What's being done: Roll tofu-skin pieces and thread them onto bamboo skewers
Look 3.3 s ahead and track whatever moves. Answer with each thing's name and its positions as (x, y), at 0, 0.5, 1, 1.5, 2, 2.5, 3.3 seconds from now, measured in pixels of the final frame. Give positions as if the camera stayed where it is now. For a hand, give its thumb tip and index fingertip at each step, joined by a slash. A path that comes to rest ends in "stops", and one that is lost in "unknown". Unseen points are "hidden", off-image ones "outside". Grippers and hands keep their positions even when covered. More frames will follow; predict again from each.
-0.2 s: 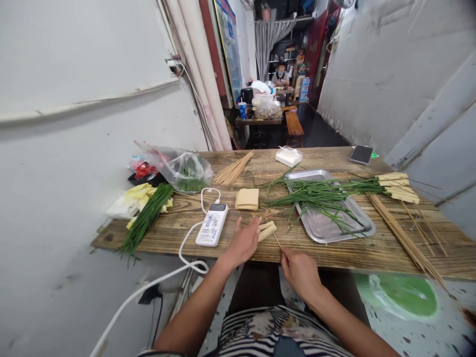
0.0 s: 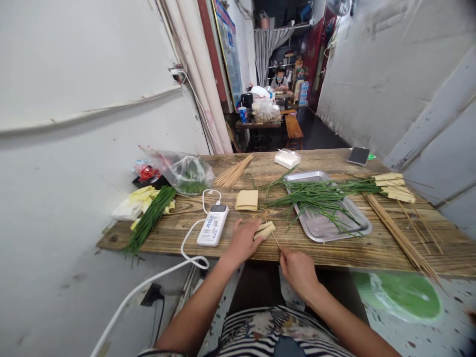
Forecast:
bamboo skewer with tofu-skin roll: (266, 232) (267, 230) (323, 222) (335, 219) (327, 217) (327, 217) hidden
tofu-skin roll with chives: (263, 226) (264, 225) (320, 217) (332, 215) (325, 213) (325, 213) hidden
flat tofu-skin sheet: (247, 199) (247, 199) (247, 199) (247, 199) (246, 199) (248, 196) (271, 192)
left hand: (264, 235)/(264, 224) (262, 234)/(265, 224) (316, 225)/(320, 214) (294, 207)/(294, 201) (242, 217)/(246, 211) (243, 218)/(248, 211) (166, 279)/(174, 277)
right hand: (284, 254)/(280, 250) (282, 255)/(276, 248) (341, 253)/(334, 242) (354, 234)/(353, 226) (249, 203)/(250, 205) (252, 198)/(251, 201) (273, 196)/(271, 194)

